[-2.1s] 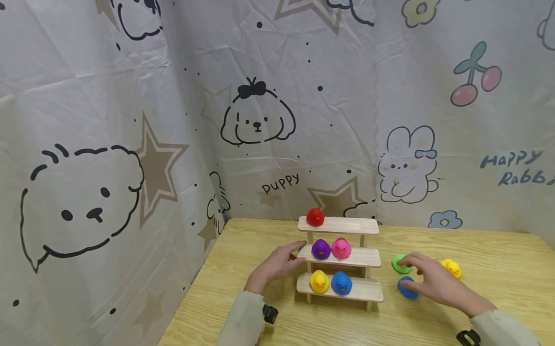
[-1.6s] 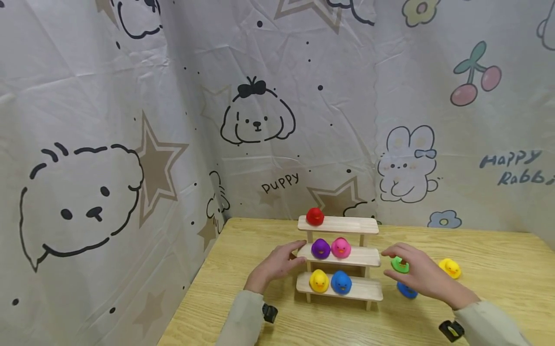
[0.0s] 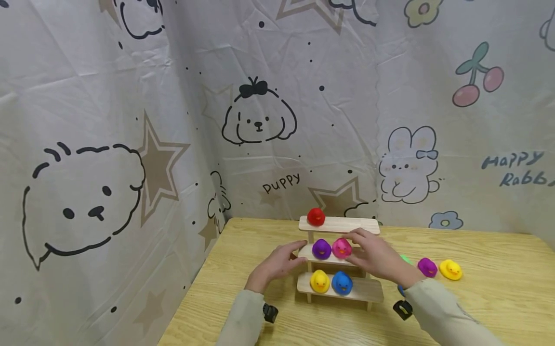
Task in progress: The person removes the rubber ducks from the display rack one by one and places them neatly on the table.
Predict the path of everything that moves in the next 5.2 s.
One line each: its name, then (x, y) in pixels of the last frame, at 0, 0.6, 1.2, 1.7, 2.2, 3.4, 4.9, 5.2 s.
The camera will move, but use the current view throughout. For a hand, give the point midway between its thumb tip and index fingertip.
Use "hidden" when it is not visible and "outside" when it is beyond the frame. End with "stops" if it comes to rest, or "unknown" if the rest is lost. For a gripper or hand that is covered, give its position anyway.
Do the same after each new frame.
pink rubber duck: (343, 249) (342, 249) (342, 251) (346, 254) (364, 257) (413, 266) (438, 286) (438, 287)
right hand: (341, 247) (337, 247) (337, 250) (344, 253) (359, 256) (406, 264) (431, 286) (431, 287)

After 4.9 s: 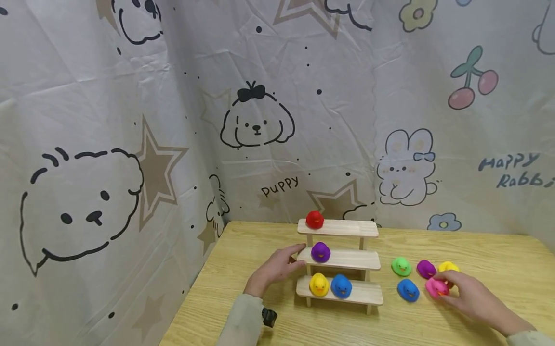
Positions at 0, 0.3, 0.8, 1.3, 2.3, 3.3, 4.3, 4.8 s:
right hand: (430, 288) (430, 289) (430, 290) (430, 290) (408, 280) (367, 278) (343, 283) (337, 285)

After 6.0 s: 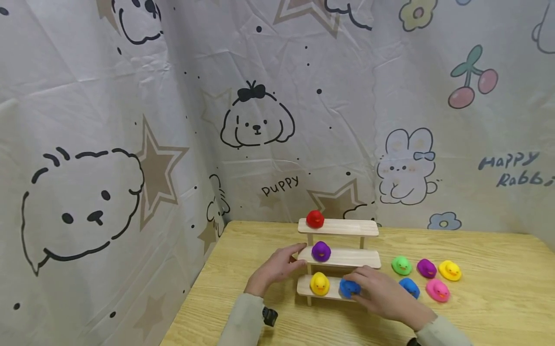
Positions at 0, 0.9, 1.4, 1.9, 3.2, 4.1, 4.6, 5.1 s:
blue rubber duck: (349, 287) (378, 281) (398, 280) (420, 278) (464, 285) (462, 295) stops
right hand: (345, 286) (373, 279) (393, 279) (413, 276) (455, 282) (456, 292) stops

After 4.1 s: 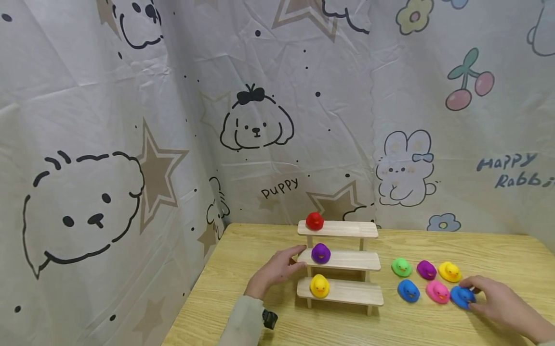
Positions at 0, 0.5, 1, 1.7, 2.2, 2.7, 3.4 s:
right hand: (456, 293) (454, 293) (452, 294) (431, 275) (407, 261) (384, 250) (359, 242)

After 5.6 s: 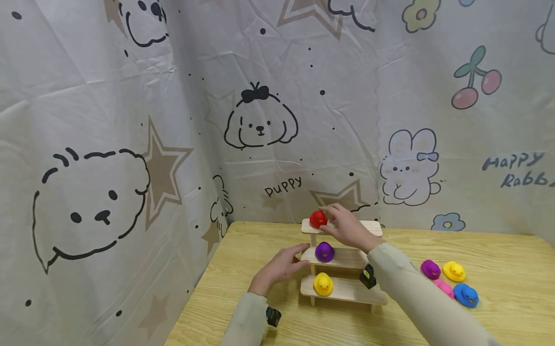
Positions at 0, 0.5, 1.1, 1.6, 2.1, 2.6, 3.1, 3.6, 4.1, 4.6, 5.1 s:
red rubber duck: (318, 220) (318, 220) (324, 220) (341, 221) (369, 224) (393, 228) (409, 244) (416, 262) (420, 274) (422, 291) (422, 299)
right hand: (318, 217) (316, 217) (320, 219) (337, 221) (365, 223) (388, 229) (402, 242) (409, 261) (412, 274) (414, 290) (414, 299)

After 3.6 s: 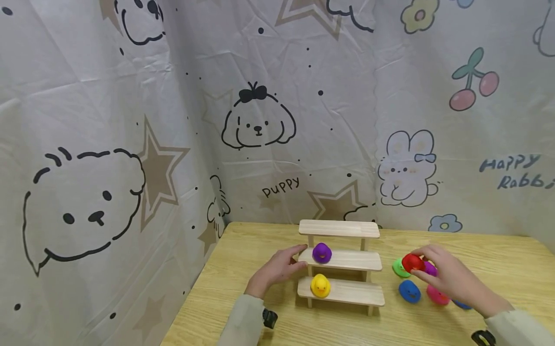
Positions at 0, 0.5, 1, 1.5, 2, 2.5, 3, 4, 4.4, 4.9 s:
red rubber duck: (413, 263) (417, 276) (419, 293) (419, 301) (417, 311) (415, 315) stops
right hand: (406, 263) (409, 275) (412, 292) (411, 300) (408, 311) (409, 316) (408, 316) (400, 299) (389, 289) (376, 277)

